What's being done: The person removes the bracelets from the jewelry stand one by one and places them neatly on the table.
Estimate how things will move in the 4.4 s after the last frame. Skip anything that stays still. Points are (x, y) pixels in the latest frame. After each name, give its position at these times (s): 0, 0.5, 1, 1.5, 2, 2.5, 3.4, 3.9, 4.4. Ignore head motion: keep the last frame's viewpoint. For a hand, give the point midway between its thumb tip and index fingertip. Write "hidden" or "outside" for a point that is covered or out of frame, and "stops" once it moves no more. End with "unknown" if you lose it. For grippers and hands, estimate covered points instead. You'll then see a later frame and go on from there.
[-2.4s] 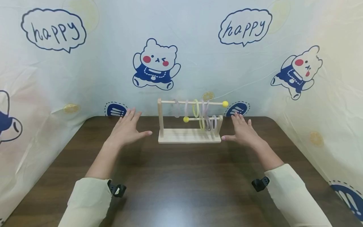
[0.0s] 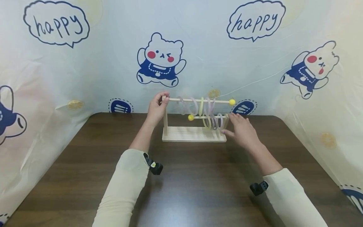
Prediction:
grayish-purple translucent bangle: (213, 107) (213, 107) (213, 106) (214, 107) (215, 106) (216, 105) (223, 102) (228, 102) (232, 101)
right hand: (220, 123) (212, 111) (207, 109) (208, 109) (209, 109) (210, 107) (216, 104) (220, 104) (223, 104)

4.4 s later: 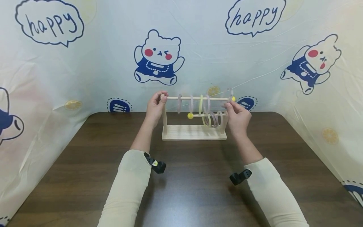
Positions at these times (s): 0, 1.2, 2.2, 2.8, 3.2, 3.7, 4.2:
grayish-purple translucent bangle: (231, 98) (238, 103) (239, 98) (225, 103) (214, 107) (204, 114) (196, 123)
right hand: (223, 101) (231, 104) (233, 103) (223, 107) (216, 110) (208, 116) (201, 123)

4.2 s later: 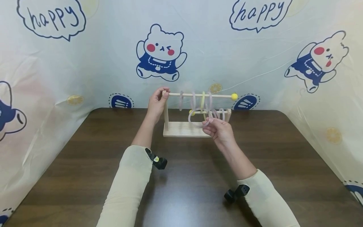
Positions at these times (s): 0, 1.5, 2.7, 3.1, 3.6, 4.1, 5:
grayish-purple translucent bangle: (197, 120) (187, 141) (183, 147) (182, 149) (181, 151) stops
right hand: (203, 120) (187, 138) (182, 143) (184, 148) (184, 151) (185, 153) (189, 145)

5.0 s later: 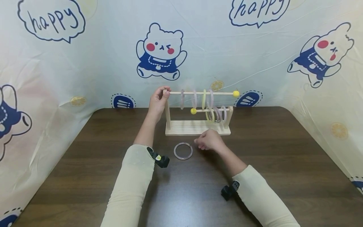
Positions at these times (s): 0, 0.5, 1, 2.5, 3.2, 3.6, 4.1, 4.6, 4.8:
pale lilac bangle: (212, 100) (212, 100) (212, 100) (212, 99) (213, 99) (213, 99) (214, 98) (219, 97) (219, 97)
right hand: (191, 144) (192, 134) (198, 122) (206, 100) (208, 101) (209, 101) (212, 99) (215, 99) (216, 99)

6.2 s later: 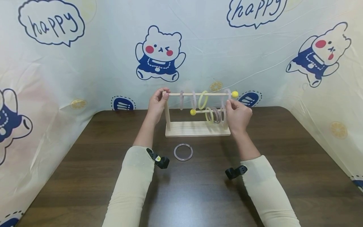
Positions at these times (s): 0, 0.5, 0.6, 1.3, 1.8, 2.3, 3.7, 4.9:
pale lilac bangle: (226, 98) (231, 97) (231, 97) (237, 97) (245, 99) (250, 93) (226, 103) (211, 120)
right hand: (224, 100) (228, 98) (229, 98) (235, 98) (244, 99) (248, 96) (228, 105) (214, 121)

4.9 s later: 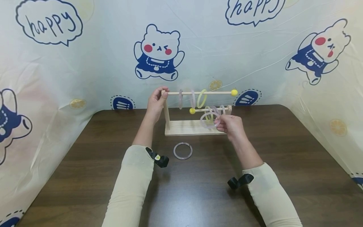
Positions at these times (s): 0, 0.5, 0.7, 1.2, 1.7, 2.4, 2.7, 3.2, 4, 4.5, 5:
pale lilac bangle: (210, 119) (208, 128) (207, 130) (205, 140) (203, 147) (204, 148) stops
right hand: (213, 120) (209, 124) (208, 127) (204, 135) (203, 142) (205, 144) (207, 145) (209, 146) (207, 118) (202, 100) (195, 96)

